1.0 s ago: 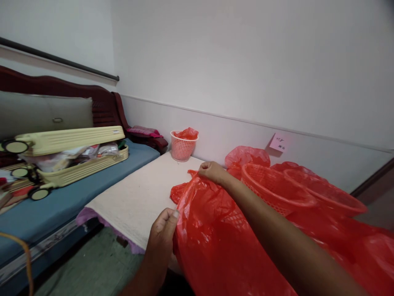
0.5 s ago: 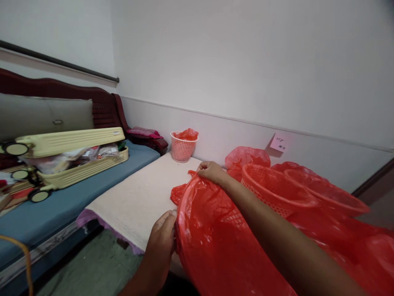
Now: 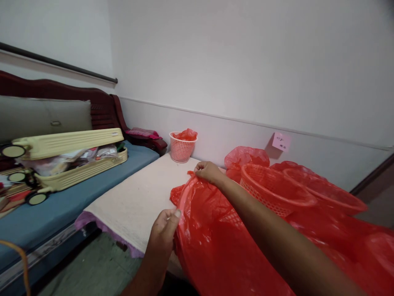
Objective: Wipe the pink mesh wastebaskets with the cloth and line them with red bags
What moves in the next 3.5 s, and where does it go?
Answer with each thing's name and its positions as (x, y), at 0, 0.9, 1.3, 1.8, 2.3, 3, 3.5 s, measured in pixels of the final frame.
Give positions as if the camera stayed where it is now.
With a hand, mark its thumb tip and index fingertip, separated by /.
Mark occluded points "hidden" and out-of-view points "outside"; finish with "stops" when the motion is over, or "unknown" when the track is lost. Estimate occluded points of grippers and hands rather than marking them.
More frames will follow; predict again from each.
pink mesh wastebasket: (219, 237) (215, 238) (217, 240) (214, 239) (215, 240) (214, 227) (215, 223)
red plastic bag: (215, 237) (214, 235) (215, 235) (213, 235) (214, 235) (214, 223) (216, 212)
left hand: (181, 209)/(178, 219) (174, 211)/(171, 205) (170, 213)/(168, 208) (168, 214)/(165, 207) (170, 214)/(166, 207) (177, 198)/(175, 202) (180, 191)/(182, 193)
right hand: (198, 175)/(196, 175) (218, 171)/(220, 173) (230, 176)/(234, 181) (236, 182)/(238, 182) (235, 187)/(238, 189) (240, 187)/(244, 192) (242, 189)/(247, 196)

